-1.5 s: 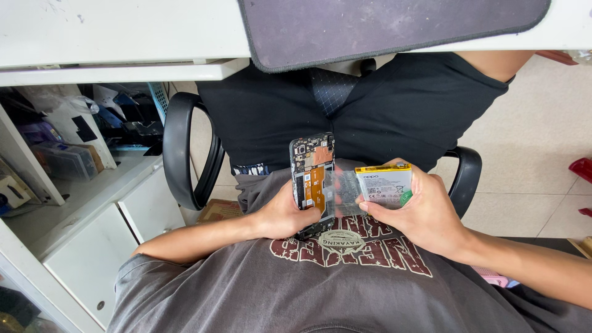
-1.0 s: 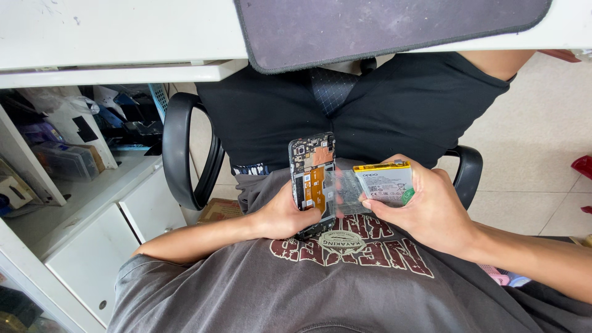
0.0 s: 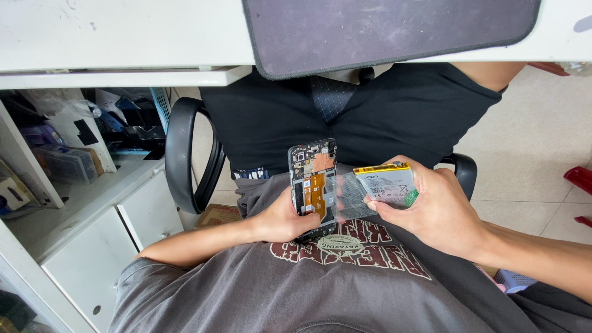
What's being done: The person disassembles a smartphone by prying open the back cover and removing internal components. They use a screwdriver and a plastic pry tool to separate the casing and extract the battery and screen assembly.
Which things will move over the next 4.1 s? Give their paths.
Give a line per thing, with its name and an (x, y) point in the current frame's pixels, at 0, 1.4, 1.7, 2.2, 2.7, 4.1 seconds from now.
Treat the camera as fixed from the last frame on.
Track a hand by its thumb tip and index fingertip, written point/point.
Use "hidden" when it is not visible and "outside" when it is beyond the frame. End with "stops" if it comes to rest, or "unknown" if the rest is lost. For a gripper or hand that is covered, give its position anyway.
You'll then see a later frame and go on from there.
smartphone frame with circuit board: (314, 188) (315, 192) (314, 192) (316, 192) (305, 185) (306, 94)
silver phone battery with yellow edge: (387, 187) (397, 174) (399, 174) (404, 173) (478, 162) hidden
left hand: (320, 218)/(339, 185) (317, 219)/(339, 191) (317, 219)/(337, 192) (318, 220)/(339, 192) (313, 214)/(331, 179) (230, 62)/(369, 64)
right hand: (371, 203)/(373, 183) (384, 194)/(396, 174) (388, 194)/(400, 173) (392, 193)/(413, 178) (451, 197)/(462, 157) unknown

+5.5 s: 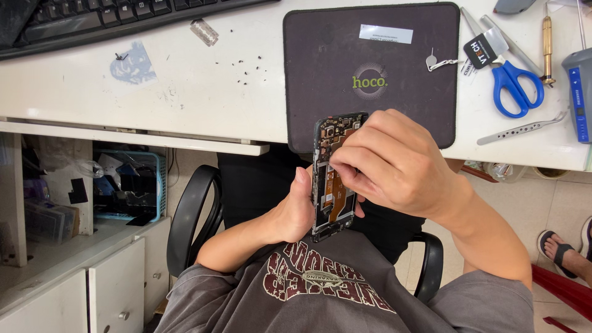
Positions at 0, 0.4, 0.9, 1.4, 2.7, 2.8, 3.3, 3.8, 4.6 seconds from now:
smartphone frame with circuit board: (335, 178) (336, 175) (329, 116) (344, 98) (381, 67) (382, 66) (364, 65) (429, 53) (381, 79)
phone screen panel with orange flex cable: hidden hidden hidden hidden (370, 67) (372, 65) (350, 70) (325, 82) (260, 91)
left hand: (292, 170)/(359, 180) (297, 156)/(360, 175) (311, 100)/(354, 79) (344, 118)/(349, 59) (367, 52)/outside (365, 49)/outside (303, 51)/(357, 3) (261, 29)/(329, 19) (173, 10)/(280, 23)
right hand: (336, 158)/(340, 155) (337, 157)/(345, 150) (362, 167)/(386, 101) (346, 173)/(355, 88) (375, 147)/(366, 70) (374, 147)/(367, 66) (373, 143)/(392, 48) (423, 137)/(406, 76) (395, 120)/(366, 81)

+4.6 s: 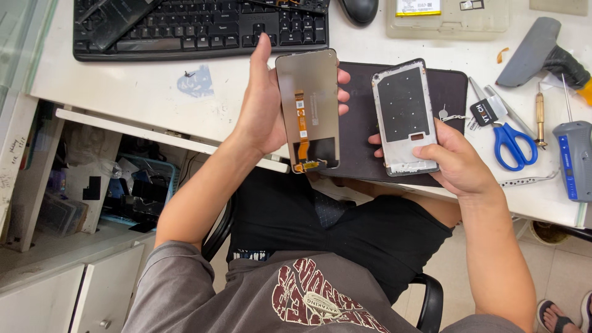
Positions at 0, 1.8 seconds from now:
smartphone frame with circuit board: (405, 117) (389, 125)
right hand: (415, 152)/(391, 118) (404, 139)/(417, 112)

